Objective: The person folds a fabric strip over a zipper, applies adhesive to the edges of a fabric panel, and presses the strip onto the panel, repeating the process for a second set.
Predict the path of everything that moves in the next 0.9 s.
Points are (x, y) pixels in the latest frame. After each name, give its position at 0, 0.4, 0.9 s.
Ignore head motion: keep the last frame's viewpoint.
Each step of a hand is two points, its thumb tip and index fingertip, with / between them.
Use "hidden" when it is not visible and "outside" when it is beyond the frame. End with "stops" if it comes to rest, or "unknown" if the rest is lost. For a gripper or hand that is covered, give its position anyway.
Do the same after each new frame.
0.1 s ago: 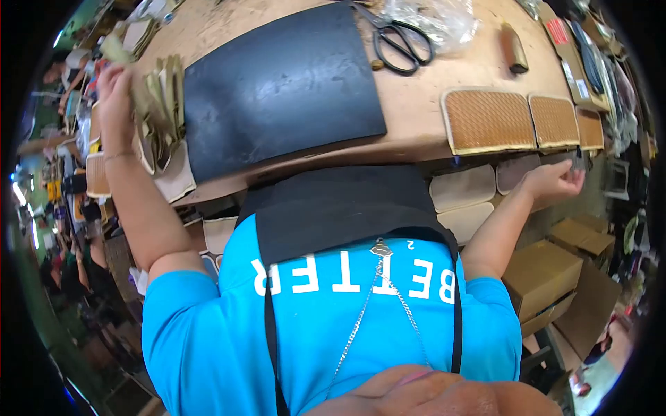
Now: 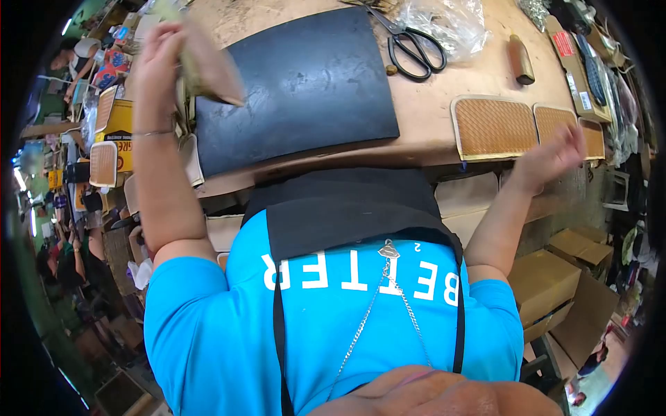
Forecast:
fabric panel with olive green zipper strip: (206, 67) (313, 74) (308, 84)
left hand: (179, 33)/(179, 24) (311, 73)/(316, 50) (292, 72)/(298, 51)
right hand: (561, 128)/(573, 128) (342, 114)/(323, 70) (340, 126)/(310, 91)

